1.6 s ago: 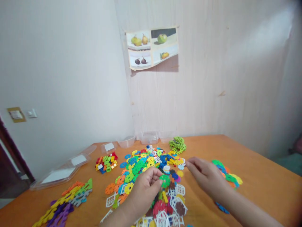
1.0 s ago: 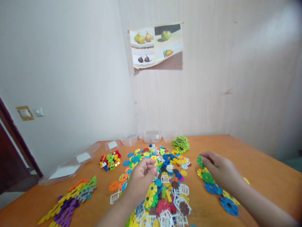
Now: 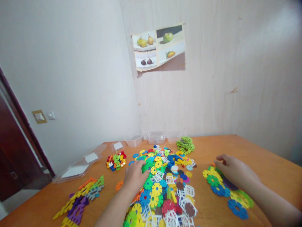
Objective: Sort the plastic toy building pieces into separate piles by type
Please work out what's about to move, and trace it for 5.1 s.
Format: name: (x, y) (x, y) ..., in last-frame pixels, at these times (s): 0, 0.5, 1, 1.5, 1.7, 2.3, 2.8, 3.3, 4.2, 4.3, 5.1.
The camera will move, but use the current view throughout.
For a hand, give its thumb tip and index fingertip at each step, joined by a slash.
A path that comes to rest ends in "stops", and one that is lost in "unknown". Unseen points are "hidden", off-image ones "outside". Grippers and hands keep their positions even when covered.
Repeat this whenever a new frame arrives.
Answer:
green flower disc: (145, 168) (145, 165) (172, 182) (199, 165) (213, 161) hidden hidden hidden hidden hidden hidden
green flower disc: hidden hidden hidden hidden hidden (161, 171) (178, 188) (213, 167) hidden hidden hidden
left hand: (147, 171)/(146, 165) (142, 165)/(145, 165) (168, 179)/(169, 180) (166, 173)/(166, 173) (159, 167)/(159, 165) (161, 170)/(160, 166) (178, 191)/(178, 184) (156, 165)/(157, 165) (139, 158)/(139, 161) (142, 161)/(141, 164) (150, 177)/(148, 176)
right hand: (216, 161)/(217, 161) (208, 161)/(208, 162) (184, 180)/(179, 173) (202, 161)/(200, 165) (216, 157)/(216, 161) (211, 157)/(210, 161) (182, 187)/(179, 193) (217, 163)/(215, 166) (207, 171)/(203, 168) (207, 172)/(204, 169) (198, 169)/(194, 163)

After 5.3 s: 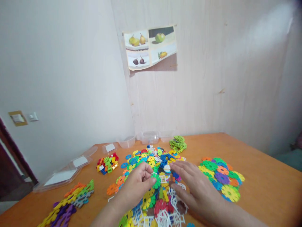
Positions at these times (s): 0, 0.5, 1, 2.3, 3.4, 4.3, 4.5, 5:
green flower disc: (155, 182) (169, 193) (205, 164) hidden hidden hidden hidden hidden
green flower disc: hidden hidden hidden (139, 176) (200, 163) hidden hidden hidden
left hand: (155, 179)/(152, 176) (170, 186)/(163, 182) (140, 160)/(138, 162) (138, 176)/(136, 176) (135, 158)/(132, 160) (139, 170)/(139, 171) (134, 165)/(136, 170) (168, 181)/(165, 175)
right hand: (176, 186)/(170, 167) (172, 204)/(164, 187) (203, 163)/(207, 163) (188, 172)/(186, 167) (198, 164)/(199, 160) (191, 171)/(189, 163) (188, 173)/(185, 164) (174, 204)/(164, 182)

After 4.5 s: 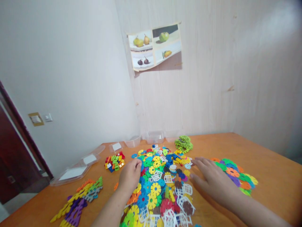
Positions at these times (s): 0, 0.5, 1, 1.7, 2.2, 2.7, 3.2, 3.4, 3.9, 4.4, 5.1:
blue flower disc: hidden (174, 189) (187, 173) (194, 171) (198, 170) (198, 170) (198, 170) (198, 170) (198, 170) (198, 170) (195, 174)
yellow flower disc: hidden hidden hidden hidden hidden (162, 190) (176, 193) (188, 177) (217, 164) hidden hidden
left hand: (140, 164)/(142, 168) (174, 181)/(171, 174) (166, 174)/(165, 167) (142, 178)/(138, 179) (138, 185)/(139, 177) (164, 179)/(162, 177) (175, 188)/(171, 182) (170, 179)/(167, 175) (157, 167)/(155, 167) (151, 164)/(150, 167) (148, 164)/(147, 167)
right hand: (194, 173)/(191, 164) (180, 203)/(170, 181) (190, 179)/(186, 170) (208, 164)/(212, 159) (197, 170)/(196, 166) (181, 195)/(174, 176) (180, 204)/(174, 192) (191, 182)/(188, 175) (216, 164)/(217, 159) (197, 171)/(200, 170) (195, 174)/(196, 171)

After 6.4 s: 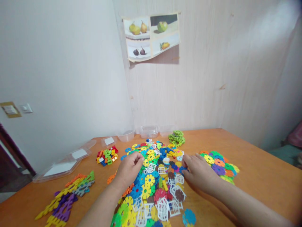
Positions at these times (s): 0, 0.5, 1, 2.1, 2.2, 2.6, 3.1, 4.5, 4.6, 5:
blue flower disc: (183, 170) (207, 154) hidden hidden hidden hidden hidden hidden hidden hidden
small toy brick: hidden hidden hidden hidden hidden hidden hidden (162, 176) (153, 165) (105, 150)
left hand: (144, 159)/(143, 164) (156, 184)/(161, 177) (161, 190)/(162, 181) (107, 156)/(106, 154) (104, 157)/(103, 155) (104, 159)/(102, 157) (103, 158)/(103, 156) (159, 180)/(162, 178) (152, 169)/(154, 167) (106, 152)/(105, 151)
right hand: (187, 169)/(186, 169) (208, 148)/(208, 151) (197, 151)/(197, 149) (189, 159)/(190, 154) (189, 159)/(190, 154) (189, 159)/(189, 154) (188, 159)/(188, 155) (181, 191)/(172, 180) (181, 191)/(171, 177) (181, 191)/(172, 177)

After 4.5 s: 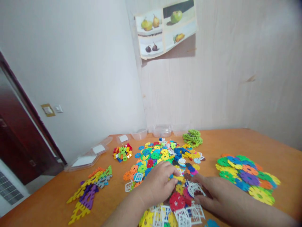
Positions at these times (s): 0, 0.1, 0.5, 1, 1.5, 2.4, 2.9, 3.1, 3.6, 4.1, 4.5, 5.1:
small toy brick: (178, 178) (169, 165) (121, 147) (120, 152) hidden hidden hidden hidden hidden hidden hidden hidden
left hand: (175, 181)/(179, 180) (167, 169)/(169, 167) (121, 149)/(121, 148) (120, 155)/(120, 153) (121, 155)/(121, 153) (151, 156)/(152, 157) (154, 158)/(154, 158) (154, 158)/(155, 159) (153, 158)/(150, 154) (158, 160)/(158, 156) (158, 158)/(161, 158) (154, 158)/(153, 160)
right hand: (201, 197)/(189, 182) (200, 196)/(188, 179) (201, 197)/(189, 180) (200, 196)/(188, 179) (201, 197)/(189, 181) (196, 182)/(194, 184) (195, 176)/(191, 178) (194, 179)/(192, 184) outside/(192, 192) (195, 191)/(192, 188) (194, 179)/(188, 176) (198, 163)/(195, 165)

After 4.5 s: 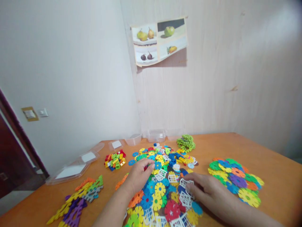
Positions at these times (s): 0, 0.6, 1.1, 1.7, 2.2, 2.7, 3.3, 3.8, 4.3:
small toy brick: hidden hidden hidden hidden (169, 159) (158, 167) (158, 167) (158, 167) hidden
left hand: (153, 165)/(156, 164) (149, 165)/(148, 167) (149, 165)/(150, 169) (151, 166)/(151, 172) (157, 169)/(160, 164) (156, 167)/(156, 168) (154, 167)/(154, 170) (157, 170)/(157, 166) (124, 167)/(126, 169)
right hand: (189, 185)/(183, 183) (192, 169)/(189, 171) (183, 161)/(178, 152) (182, 165)/(179, 164) (170, 163)/(170, 161) (162, 167)/(163, 165) (163, 197)/(158, 191) (159, 177)/(158, 169) (168, 167)/(167, 165)

